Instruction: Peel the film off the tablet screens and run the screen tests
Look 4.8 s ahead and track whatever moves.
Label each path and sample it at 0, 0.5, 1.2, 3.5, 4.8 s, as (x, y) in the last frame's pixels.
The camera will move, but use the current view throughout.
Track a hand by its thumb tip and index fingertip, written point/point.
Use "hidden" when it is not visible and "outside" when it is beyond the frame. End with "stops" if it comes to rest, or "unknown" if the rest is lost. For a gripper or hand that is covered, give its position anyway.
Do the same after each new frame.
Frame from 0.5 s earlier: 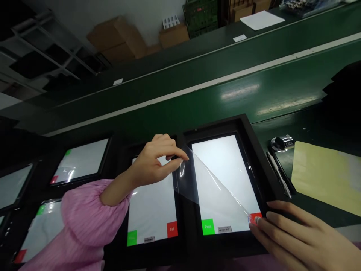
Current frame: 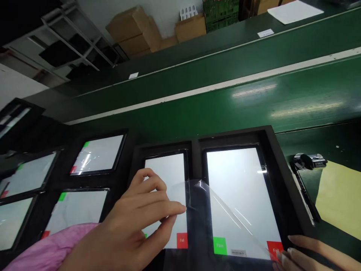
clear protective film: (226, 222) (219, 217) (232, 148) (222, 201) (222, 201)
clear protective film: (166, 192) (166, 192) (166, 192) (143, 226) (165, 151)
left hand: (169, 202)/(183, 214) (184, 175)/(195, 182) (159, 150)/(161, 149) (32, 253)/(45, 257) (120, 168)/(124, 172)

